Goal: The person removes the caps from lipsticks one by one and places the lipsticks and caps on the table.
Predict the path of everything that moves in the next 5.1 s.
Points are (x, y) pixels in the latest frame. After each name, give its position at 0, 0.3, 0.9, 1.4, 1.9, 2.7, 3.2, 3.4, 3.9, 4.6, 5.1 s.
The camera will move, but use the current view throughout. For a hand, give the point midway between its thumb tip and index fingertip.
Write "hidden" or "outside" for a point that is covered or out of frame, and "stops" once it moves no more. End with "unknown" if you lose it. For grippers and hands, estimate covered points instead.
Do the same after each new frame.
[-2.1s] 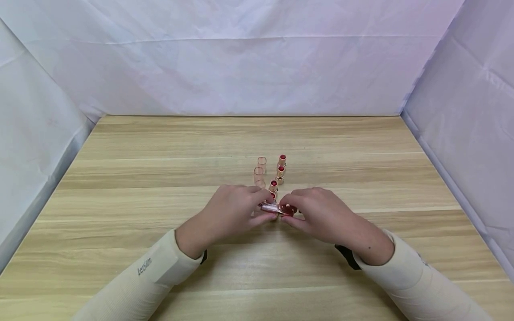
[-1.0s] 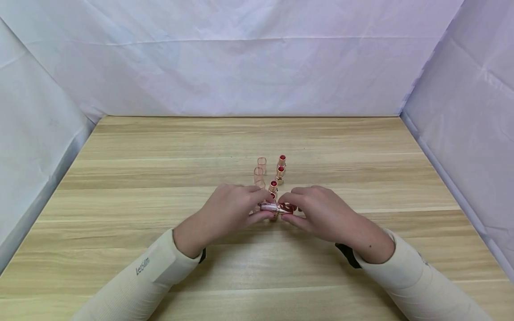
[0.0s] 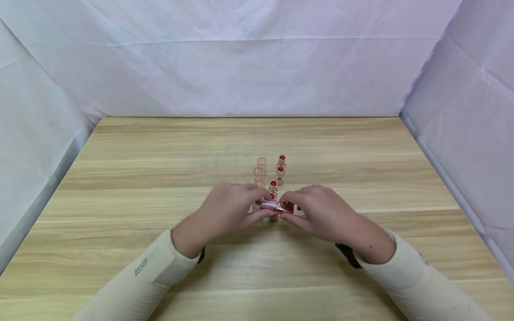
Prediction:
rose-gold lipstick tube: (278, 206) (281, 205) (284, 200) (286, 198) (287, 200) (289, 203) (286, 214) (285, 217) (286, 220) (286, 224) (286, 224)
clear pink lipstick cap: (267, 205) (262, 202) (259, 198) (259, 196) (260, 198) (263, 198) stops
left hand: (269, 210) (267, 206) (265, 201) stops
right hand: (281, 216) (285, 214) (287, 207) (288, 204) (287, 205) (290, 208) (288, 221) (287, 224) (287, 228) (288, 232) (287, 232)

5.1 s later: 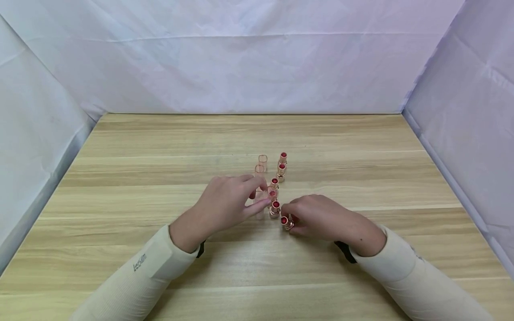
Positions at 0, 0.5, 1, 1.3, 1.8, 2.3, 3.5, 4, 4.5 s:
clear pink lipstick cap: (267, 195) (267, 206) (269, 215) (269, 219) (265, 220) (263, 219) (258, 225) stops
left hand: (267, 198) (267, 208) (267, 222) (267, 224) (267, 222) (266, 221) (256, 228) (259, 225) (263, 229)

